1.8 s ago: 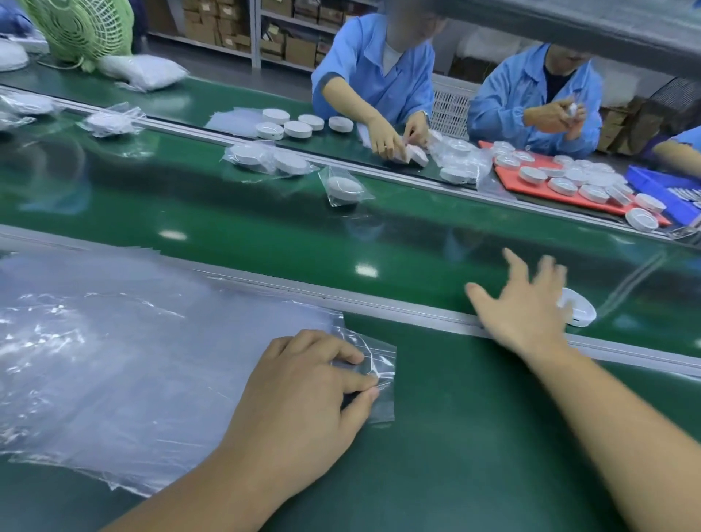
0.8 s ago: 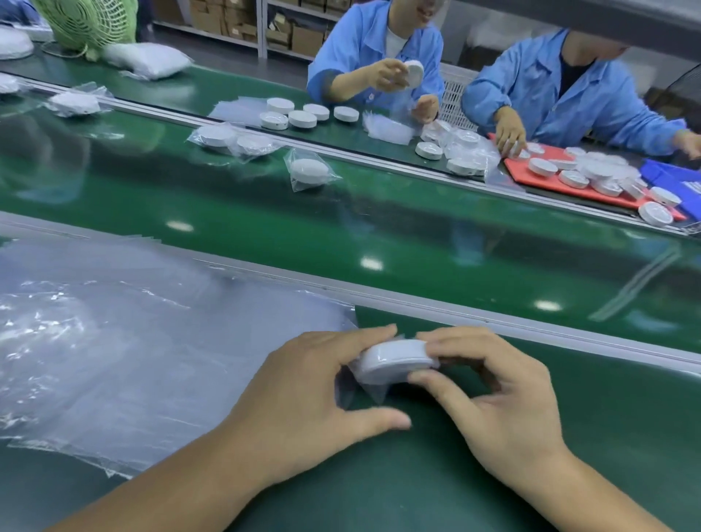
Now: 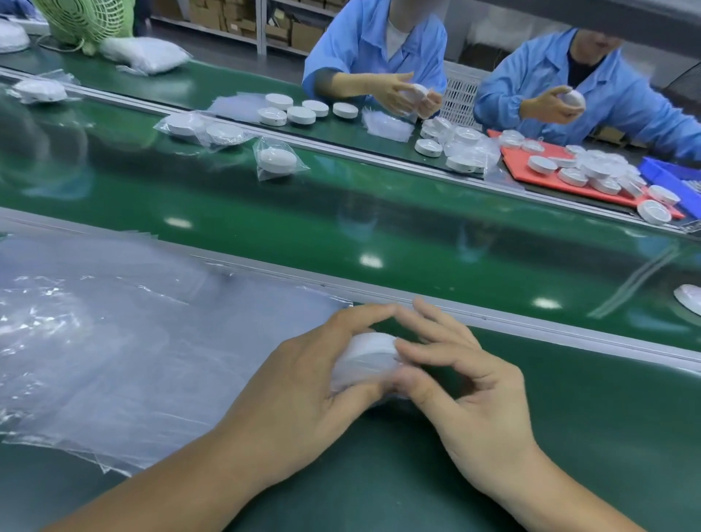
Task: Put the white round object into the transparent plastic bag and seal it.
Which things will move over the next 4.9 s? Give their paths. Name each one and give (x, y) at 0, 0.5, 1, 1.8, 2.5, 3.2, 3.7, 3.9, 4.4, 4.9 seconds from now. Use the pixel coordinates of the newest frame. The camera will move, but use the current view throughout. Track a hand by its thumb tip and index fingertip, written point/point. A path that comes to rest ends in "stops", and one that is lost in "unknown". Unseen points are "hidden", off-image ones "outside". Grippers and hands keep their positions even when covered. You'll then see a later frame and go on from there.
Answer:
white round object: (367, 361) (400, 352) (406, 200) (343, 188) stops
transparent plastic bag: hidden (401, 351) (405, 196) (369, 192) stops
transparent plastic bag: hidden hidden (357, 359) (372, 381) (378, 389) (383, 391) (383, 382) stops
left hand: (394, 383)/(397, 307) (355, 356)/(350, 322) (358, 374)/(351, 362) (374, 384)/(372, 379) (378, 370)/(368, 386) (395, 411)/(391, 414) (383, 389)/(374, 397) (384, 388)/(370, 401) (384, 388)/(370, 400) (392, 396)/(385, 390)
right hand: (400, 367)/(396, 338) (428, 301)/(448, 333) (410, 210)/(402, 211) (406, 283)/(401, 288) (405, 283)/(401, 288) (404, 282)/(400, 287) (408, 278)/(402, 282) (427, 265)/(424, 263) (421, 270)/(417, 269) (417, 272)/(414, 272)

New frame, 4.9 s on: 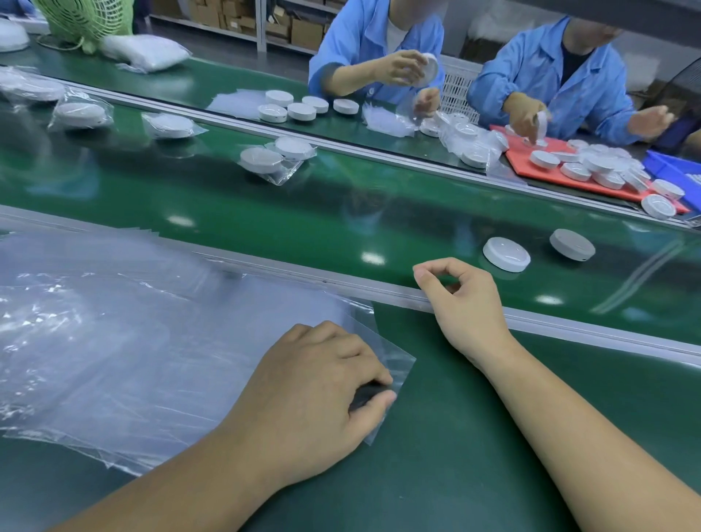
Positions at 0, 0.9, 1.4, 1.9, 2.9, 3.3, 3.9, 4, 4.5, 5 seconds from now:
white round object: (506, 255) (463, 242) (425, 331) (382, 359) (348, 330) (339, 338) (407, 218) (440, 169) (391, 155) (391, 155)
white round object: (572, 245) (572, 245) (572, 245) (572, 245) (572, 245) (572, 245) (572, 245) (572, 245) (356, 180) (449, 335)
transparent plastic bag: (383, 378) (384, 365) (356, 354) (354, 377) (346, 390) (343, 381) (400, 217) (435, 166) (390, 156) (390, 156)
transparent plastic bag: hidden hidden hidden hidden hidden hidden (365, 338) (373, 337) (372, 378) (372, 366)
left hand: (395, 392)/(388, 385) (387, 388)/(382, 400) (366, 360)/(368, 365) (397, 384)/(388, 306) (398, 387)/(371, 274) (366, 333)/(362, 306) (343, 368)/(348, 359) (351, 373)/(356, 370) (376, 385)/(370, 387) (360, 357)/(360, 367)
right hand: (419, 268)/(416, 267) (446, 249)/(465, 226) (450, 336)/(417, 314) (418, 348)/(424, 330) (396, 338)/(405, 314) (383, 353)/(379, 317) (458, 205)/(454, 229) (469, 176)/(461, 185) (392, 187)/(401, 219) (464, 350)/(455, 337)

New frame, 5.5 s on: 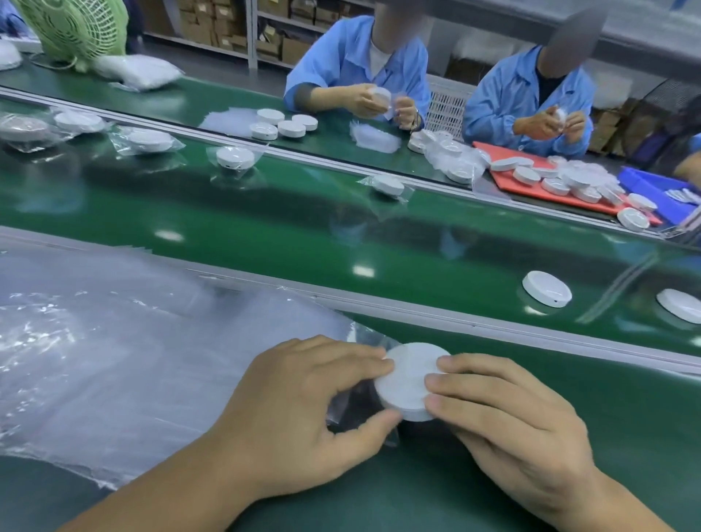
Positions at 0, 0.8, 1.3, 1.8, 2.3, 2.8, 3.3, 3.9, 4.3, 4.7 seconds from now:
white round object: (414, 381) (430, 395) (379, 376) (425, 202) (362, 191) stops
white round object: (547, 289) (547, 289) (547, 289) (547, 289) (465, 286) (448, 353) (411, 373) (390, 393) (379, 374) (362, 386)
transparent plastic bag: (360, 384) (373, 378) (375, 376) (422, 202) (361, 194) stops
transparent plastic bag: hidden hidden hidden (352, 364) (345, 372) (370, 399) (353, 386) (354, 400) (367, 391) (362, 410)
left hand: (397, 421)/(393, 368) (366, 368)/(369, 376) (393, 391)/(393, 350) (354, 381)/(352, 385) (360, 390)/(357, 403) (382, 393)/(378, 399) (357, 363)/(354, 381) (405, 450)/(406, 358) (393, 387)/(390, 331) (366, 363)/(370, 340)
right hand: (436, 394)/(429, 384) (453, 407)/(430, 404) (393, 431)/(396, 362) (434, 209)/(429, 203) (478, 254)/(468, 283) (461, 352)/(455, 325) (415, 386)/(412, 370) (411, 397)/(423, 365) (413, 400)/(409, 327) (399, 388)/(399, 351)

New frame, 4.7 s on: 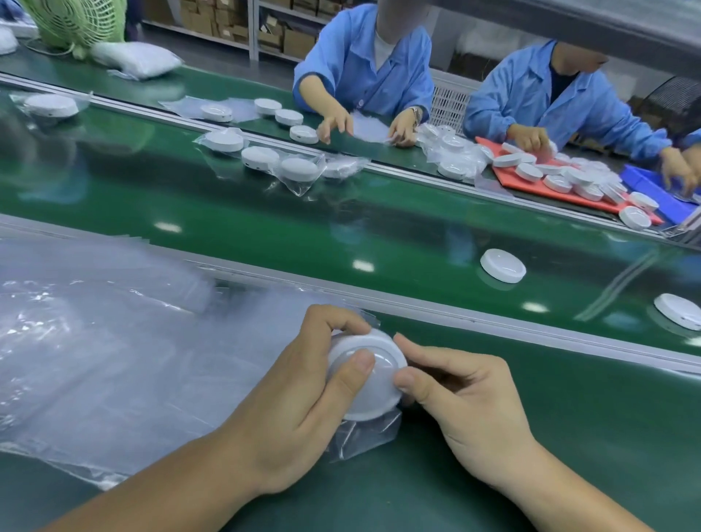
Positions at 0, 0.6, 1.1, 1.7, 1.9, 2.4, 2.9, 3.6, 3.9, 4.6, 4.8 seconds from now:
white round object: (365, 375) (392, 279) (380, 164) stops
white round object: (503, 265) (503, 265) (444, 250) (428, 362) (402, 359) (383, 373) (430, 331) (468, 366) (478, 354) (485, 366) (465, 386)
transparent plastic bag: (364, 400) (394, 293) (384, 165) stops
transparent plastic bag: hidden hidden (355, 364) (366, 361) (350, 342) (349, 352) (369, 357) (416, 429) (402, 462) (396, 451) (385, 404)
left hand: (365, 356)/(369, 333) (335, 313)/(323, 326) (356, 381)/(332, 391) (364, 377)/(369, 372) (353, 379)/(352, 379) (353, 350)/(362, 352) (371, 364)/(385, 336) (407, 402)/(406, 402) (415, 417)/(418, 438) (404, 461)/(399, 459) (389, 382)/(386, 390)
right hand: (398, 382)/(399, 344) (420, 265)/(417, 264) (428, 249)/(437, 241) (433, 361)/(419, 324) (408, 371)/(403, 346) (397, 386)/(390, 376) (453, 329)/(466, 304) (465, 329)/(430, 327) (464, 339)/(453, 333) (499, 347)/(475, 312) (463, 387)/(449, 371)

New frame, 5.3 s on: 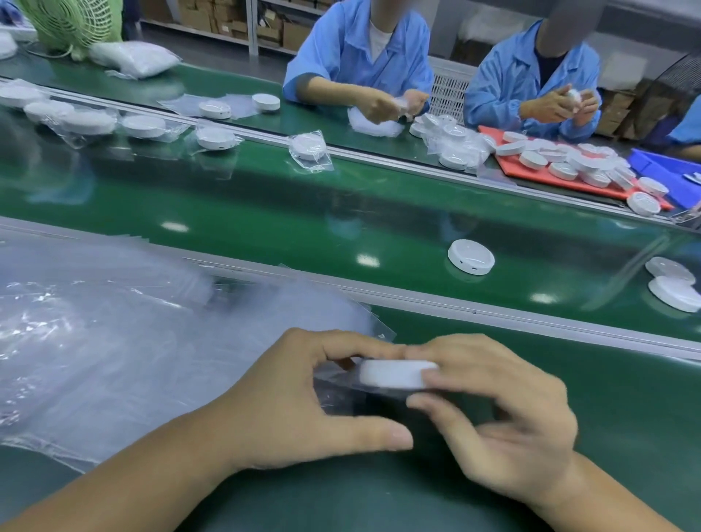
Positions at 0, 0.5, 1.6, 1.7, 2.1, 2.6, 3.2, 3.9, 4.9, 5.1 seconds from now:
white round object: (398, 375) (381, 338) (305, 150) stops
white round object: (471, 257) (471, 257) (433, 349) (410, 348) (385, 343) (381, 333) (368, 389) (332, 165) stops
white round object: (675, 293) (675, 293) (675, 293) (675, 293) (675, 293) (675, 293) (675, 293) (523, 246) (388, 377) (355, 380)
transparent plastic bag: (367, 381) (381, 339) (297, 146) stops
transparent plastic bag: hidden hidden (349, 378) (350, 369) (337, 357) (366, 341) (375, 386) (335, 166) stops
transparent plastic bag: hidden hidden hidden hidden hidden hidden hidden (333, 359) (332, 370) (351, 378)
left hand: (403, 424)/(410, 355) (377, 324)/(374, 297) (354, 364)/(355, 366) (352, 352)/(356, 354) (349, 329)/(352, 334) (398, 359)/(394, 293) (367, 315)/(360, 326) (366, 379)/(374, 367) (328, 342)/(330, 353) (385, 403)/(380, 348)
right hand: (411, 380)/(420, 361) (397, 324)/(401, 314) (449, 330)/(423, 307) (414, 356)/(404, 321) (405, 353)/(396, 344) (420, 331)/(411, 296) (391, 336)/(390, 334) (462, 233)/(478, 234) (426, 368)/(381, 350) (391, 373)/(387, 345)

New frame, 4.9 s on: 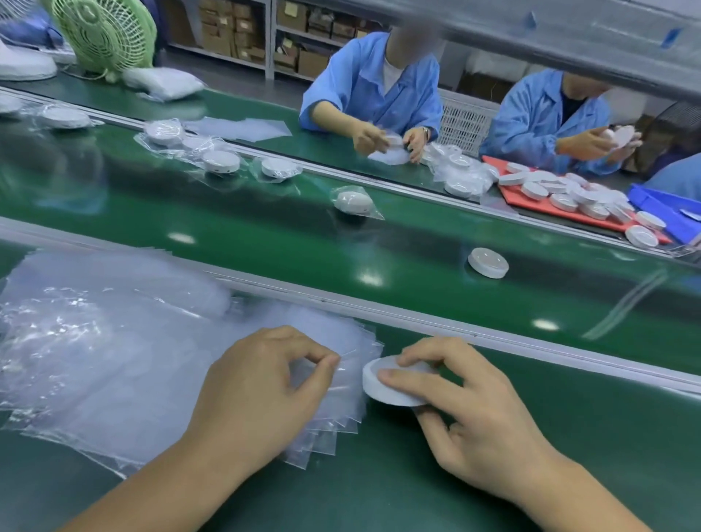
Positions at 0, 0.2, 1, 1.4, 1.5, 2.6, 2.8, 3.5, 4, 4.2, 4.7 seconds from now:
white round object: (399, 381) (378, 377) (378, 213) (258, 159) stops
white round object: (487, 262) (487, 262) (441, 250) (431, 248) (428, 252) (377, 375) (344, 383) (395, 221) (354, 206) stops
transparent plastic bag: (345, 378) (364, 385) (368, 212) (258, 159) stops
transparent plastic bag: hidden hidden (353, 384) (358, 399) (359, 399) (342, 399) (343, 398) (390, 217) (356, 205) stops
left hand: (337, 355)/(338, 366) (389, 414)/(385, 362) (354, 413)/(346, 405) (363, 436)/(359, 430) (361, 433)/(356, 432) (389, 440)/(381, 365) (381, 398)/(375, 338) (344, 416)/(346, 415) (342, 406)/(337, 412) (352, 401)/(348, 406) (347, 379)/(346, 388)
right hand: (427, 385)/(386, 366) (395, 387)/(392, 360) (434, 209)/(422, 221) (425, 254)/(428, 252) (427, 259)/(428, 252) (421, 370)/(408, 360) (386, 386)/(390, 380) (390, 229)/(384, 234) (376, 377)/(370, 341) (357, 404)/(349, 369) (370, 381)/(361, 355)

